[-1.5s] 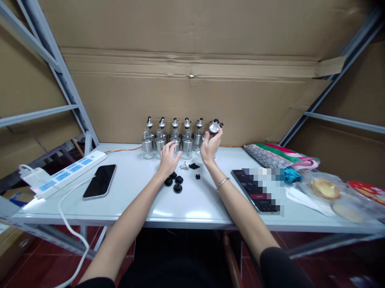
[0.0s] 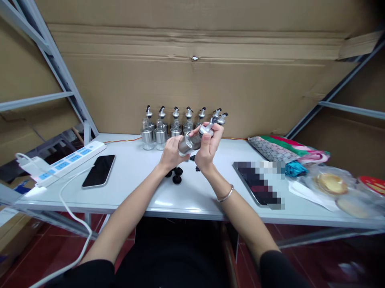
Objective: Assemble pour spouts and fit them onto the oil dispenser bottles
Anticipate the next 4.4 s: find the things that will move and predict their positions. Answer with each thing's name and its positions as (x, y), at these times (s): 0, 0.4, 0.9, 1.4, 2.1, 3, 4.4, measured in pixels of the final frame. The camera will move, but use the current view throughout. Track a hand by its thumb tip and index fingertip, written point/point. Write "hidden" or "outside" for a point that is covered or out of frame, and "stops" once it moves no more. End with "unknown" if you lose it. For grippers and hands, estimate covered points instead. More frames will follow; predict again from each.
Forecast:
glass oil bottle with steel sleeve: (189, 143) (191, 144) (190, 144) (180, 140) (191, 140) (202, 137) (202, 137)
silver pour spout: (208, 129) (211, 129) (216, 127) (216, 131) (208, 135) (212, 137) (184, 146)
small black spout flip cap: (215, 120) (219, 118) (224, 116) (219, 128) (208, 134) (211, 138) (192, 142)
left hand: (188, 153)/(185, 137) (191, 154)/(186, 138) (189, 154)/(186, 138) (177, 148)/(175, 134) (191, 152)/(184, 135) (171, 138)/(169, 130) (185, 151)/(183, 144)
right hand: (207, 135)/(205, 126) (215, 133)/(208, 124) (223, 133)/(210, 115) (211, 126)/(211, 124) (197, 128)/(199, 130) (209, 134)/(209, 133) (185, 140)/(186, 142)

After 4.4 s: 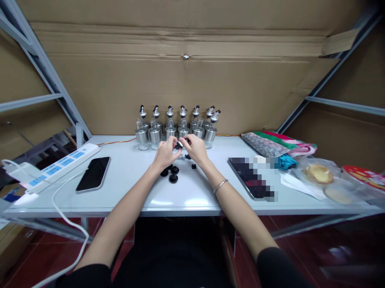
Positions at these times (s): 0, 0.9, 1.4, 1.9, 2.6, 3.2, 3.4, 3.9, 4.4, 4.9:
silver pour spout: (179, 145) (177, 149) (172, 143) (172, 143) (177, 147) (180, 146) stops
small black spout flip cap: (187, 141) (193, 141) (196, 141) (194, 153) hidden hidden hidden hidden hidden hidden
left hand: (180, 150)/(178, 143) (180, 149)/(176, 149) (176, 142)/(171, 146) (176, 143)/(172, 146) (183, 148)/(176, 151) (182, 147)/(181, 146) stops
right hand: (180, 139)/(181, 141) (177, 141)/(180, 148) (197, 134)/(194, 143) (194, 149)/(193, 151) (180, 142)/(183, 148) (186, 147)/(187, 154) (190, 159)/(190, 160) (195, 164)/(195, 164) (193, 165)/(195, 163) (194, 160)/(194, 161)

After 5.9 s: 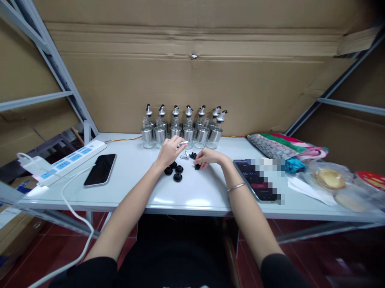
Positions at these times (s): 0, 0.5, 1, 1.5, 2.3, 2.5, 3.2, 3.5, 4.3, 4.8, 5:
silver pour spout: (182, 144) (182, 142) (183, 142) (186, 144) (185, 148) (185, 150) (186, 151) (186, 152) (185, 149) (181, 146) (173, 144)
black spout stopper: hidden hidden hidden hidden hidden hidden hidden hidden (188, 149) (179, 146) (176, 144)
left hand: (186, 145)/(185, 144) (185, 143)/(184, 143) (185, 143)/(185, 140) (187, 145)/(187, 141) (189, 150)/(187, 144) (190, 152)/(185, 150) (190, 154)/(186, 146) (192, 155)/(188, 153) (191, 157)/(186, 156) (183, 148)/(182, 146) (177, 148)/(177, 147)
right hand: (191, 167)/(196, 165) (192, 165)/(196, 164) (185, 143)/(184, 147) (188, 137)/(189, 141) (187, 138)/(190, 144) (187, 140)/(189, 146) (186, 139)/(188, 152) (185, 138)/(189, 154) (190, 140)/(191, 153) (182, 142)/(184, 149) (177, 146)/(176, 147)

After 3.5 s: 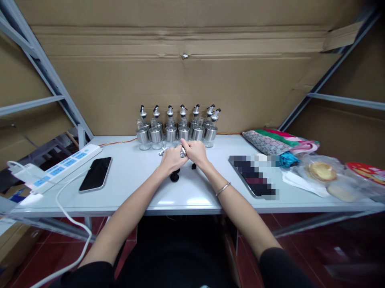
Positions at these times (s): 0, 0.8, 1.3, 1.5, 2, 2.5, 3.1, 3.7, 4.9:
silver pour spout: (182, 152) (180, 150) (176, 146) (168, 145) (166, 146) (175, 149) (181, 148) (182, 148) (171, 145)
black spout stopper: hidden (184, 149) (175, 146) (172, 145) (170, 146) (177, 149) (186, 146) (185, 147) (177, 142)
left hand: (188, 155)/(184, 153) (186, 157)/(181, 156) (178, 148)/(178, 146) (172, 149)/(173, 148) (173, 153)/(171, 153) (183, 153)/(179, 147) (187, 151)/(185, 143) (187, 149)/(184, 149) (173, 133)/(174, 145)
right hand: (180, 138)/(185, 154) (184, 140)/(186, 153) (177, 142)/(180, 149) (173, 147)/(172, 147) (172, 150)/(171, 148) (177, 146)/(179, 147) (186, 138)/(188, 145) (184, 135)/(189, 152) (181, 141)/(177, 141)

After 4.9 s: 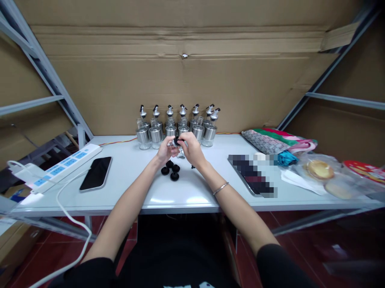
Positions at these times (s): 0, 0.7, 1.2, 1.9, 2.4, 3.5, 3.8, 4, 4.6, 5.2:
silver pour spout: (171, 144) (166, 145) hidden hidden (141, 154) (161, 151) (162, 150) (163, 152) hidden hidden
black spout stopper: (176, 141) (184, 148) (178, 151) (175, 160) stops
left hand: (173, 132)/(174, 144) (168, 144)/(169, 145) (153, 150)/(152, 147) (169, 157)/(164, 148) unknown
right hand: (181, 140)/(177, 140) (184, 144)/(183, 147) (178, 147)/(177, 151) (172, 158)/(172, 158) (172, 159)/(171, 160) (171, 155)/(170, 153) (173, 152)/(171, 151) (173, 152)/(172, 149) (172, 153)/(170, 150) (171, 153)/(168, 155)

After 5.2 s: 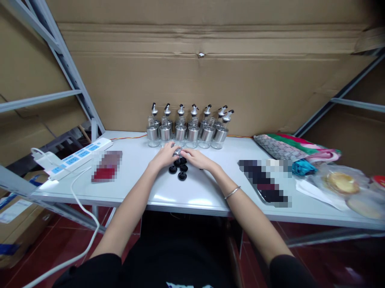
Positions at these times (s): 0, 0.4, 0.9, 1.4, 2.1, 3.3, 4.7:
glass oil bottle with steel sleeve: (220, 136) (219, 135) (223, 139) (222, 143) hidden (226, 147) (221, 134)
silver pour spout: (227, 117) (227, 117) (231, 120) (234, 122) hidden (246, 128) (185, 140)
left hand: (178, 156)/(180, 148) (176, 147)/(172, 137) (175, 148)/(174, 139) (175, 148)/(174, 139) (175, 148)/(175, 139) (175, 150)/(175, 141) (187, 146)/(188, 140)
right hand: (180, 152)/(177, 153) (210, 132)/(216, 124) (220, 131)/(223, 133) (229, 126)/(234, 122) unknown

